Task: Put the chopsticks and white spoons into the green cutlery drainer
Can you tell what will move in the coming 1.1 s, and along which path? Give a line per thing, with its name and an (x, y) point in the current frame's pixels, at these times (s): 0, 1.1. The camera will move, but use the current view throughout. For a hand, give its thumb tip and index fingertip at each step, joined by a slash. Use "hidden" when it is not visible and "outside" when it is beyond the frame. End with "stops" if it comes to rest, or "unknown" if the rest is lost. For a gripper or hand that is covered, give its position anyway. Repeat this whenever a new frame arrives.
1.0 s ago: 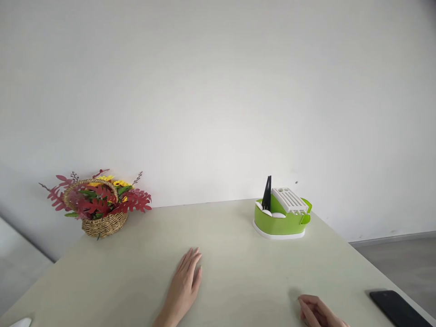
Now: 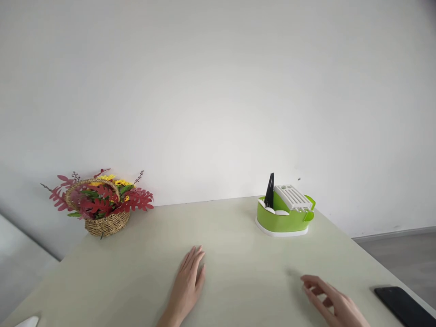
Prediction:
right hand: (307, 285)/(303, 278) (303, 241)/(305, 218)

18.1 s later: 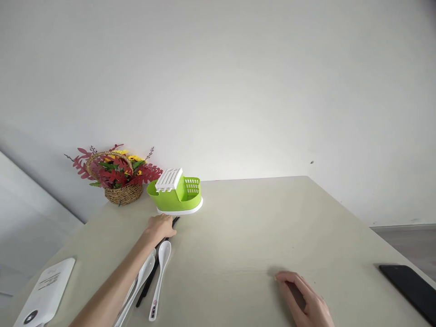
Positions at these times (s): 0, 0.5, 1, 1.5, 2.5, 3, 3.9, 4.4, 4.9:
bunch of black chopsticks: (157, 258) (164, 237) (221, 234) (229, 249) (220, 274) stops
bunch of white spoons: (147, 282) (147, 282) (147, 282) (147, 282) (147, 282) (149, 270) (198, 257) (248, 265) (259, 269)
left hand: (170, 232)/(171, 228) (183, 223)/(188, 220) (238, 234)/(241, 230) (229, 256)/(226, 250) (152, 296)/(123, 281) (159, 276)/(133, 255) (192, 274)/(196, 263) (234, 280)/(241, 262) (250, 283)/(253, 260)

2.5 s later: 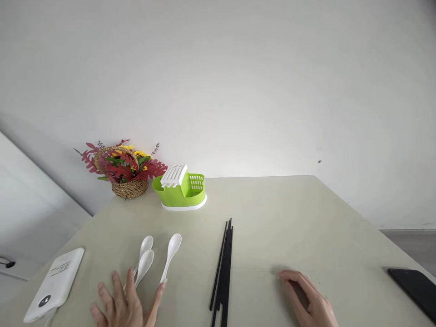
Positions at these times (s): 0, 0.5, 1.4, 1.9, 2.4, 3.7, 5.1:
green cutlery drainer: (181, 191) (181, 191) (181, 191) (181, 191) (181, 191) (216, 188) (244, 193)
bunch of white spoons: (150, 268) (153, 262) (202, 252) (251, 262) (262, 265) (262, 271) (262, 271)
left hand: (157, 287)/(129, 271) (163, 268)/(138, 247) (196, 268)/(199, 257) (237, 276)/(244, 258) (252, 279)/(255, 256) (222, 186)/(221, 175) (204, 229)/(205, 238)

